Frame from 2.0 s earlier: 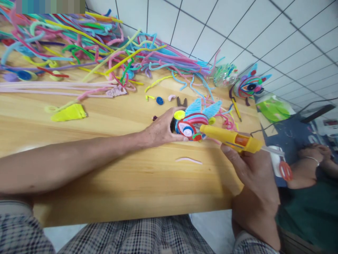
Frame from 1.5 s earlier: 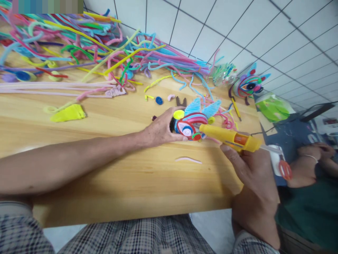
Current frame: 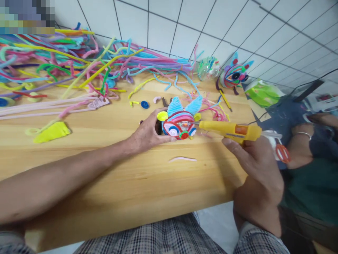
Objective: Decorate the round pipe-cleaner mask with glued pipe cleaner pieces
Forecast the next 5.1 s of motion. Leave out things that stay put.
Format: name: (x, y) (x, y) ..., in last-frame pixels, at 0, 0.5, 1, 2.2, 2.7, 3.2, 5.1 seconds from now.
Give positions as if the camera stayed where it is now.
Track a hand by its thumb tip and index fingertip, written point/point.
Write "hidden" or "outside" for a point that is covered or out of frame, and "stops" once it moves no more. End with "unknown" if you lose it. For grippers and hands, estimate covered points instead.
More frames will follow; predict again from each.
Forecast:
yellow hot glue gun: (236, 132) (230, 132) (231, 130) (242, 132) (228, 131) (232, 131) (256, 124)
right hand: (219, 138)/(220, 141) (216, 138)/(217, 137) (217, 137)/(217, 139) (226, 138)/(226, 141) (214, 137)/(211, 137) (216, 137)/(219, 143) unknown

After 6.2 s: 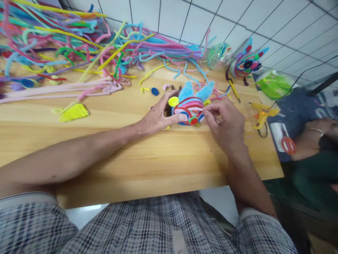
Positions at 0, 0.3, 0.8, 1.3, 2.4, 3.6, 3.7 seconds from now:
left hand: (185, 121)/(182, 92) (185, 117)/(183, 93) (193, 108)/(185, 96) (191, 108)/(184, 99) (193, 106)/(182, 99) stops
right hand: (202, 110)/(200, 114) (201, 109)/(200, 113) (200, 109)/(197, 112) (204, 110)/(200, 109) (206, 113)/(194, 112) (204, 115)/(191, 109) (204, 114)/(191, 109)

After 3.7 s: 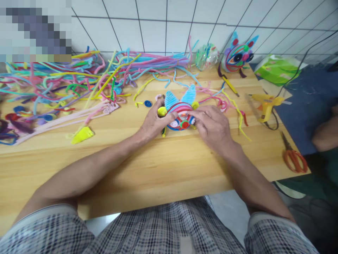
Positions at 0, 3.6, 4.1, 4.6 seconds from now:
short pale pink pipe cleaner piece: (185, 113) (191, 117) (191, 121) (193, 116)
orange-handled scissors: (292, 155) hidden (216, 155) (204, 152)
left hand: (181, 112)/(173, 107) (179, 120)/(173, 110) (186, 110)/(181, 94) (186, 125)/(183, 113)

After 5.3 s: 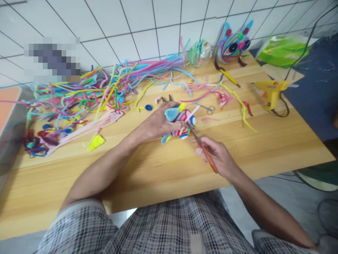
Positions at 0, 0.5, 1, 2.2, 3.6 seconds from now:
orange-handled scissors: (204, 149) (198, 147) (198, 144) stops

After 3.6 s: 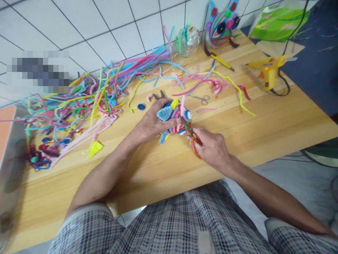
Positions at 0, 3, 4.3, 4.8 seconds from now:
round pipe-cleaner mask with blue ears: (176, 119) (176, 118) (170, 115) (169, 109)
orange-handled scissors: (193, 137) (300, 97) stops
left hand: (184, 122)/(175, 104) (181, 121)/(175, 103) (156, 140)/(171, 91) (169, 116)/(168, 97)
right hand: (189, 136)/(188, 137) (226, 113)/(219, 106) (184, 119)/(173, 113) (179, 110)/(170, 107)

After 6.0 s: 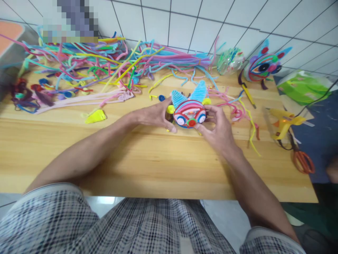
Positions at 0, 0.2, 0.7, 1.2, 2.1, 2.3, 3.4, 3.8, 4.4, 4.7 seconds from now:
round pipe-cleaner mask with blue ears: (189, 113) (193, 106) (189, 110) (190, 109) (189, 114) (188, 113) (189, 113) (191, 113) (189, 111) (189, 111)
left hand: (183, 133)/(189, 104) (186, 125)/(187, 100) (173, 118)/(175, 100) (182, 125)/(181, 94) unknown
right hand: (192, 124)/(201, 107) (194, 121)/(204, 105) (193, 123)/(203, 107) (194, 121)/(204, 103) (189, 125)/(199, 103) (191, 124)/(198, 105) (190, 125)/(194, 109) (190, 126)/(195, 110) (190, 126)/(199, 105) (196, 123)/(203, 103)

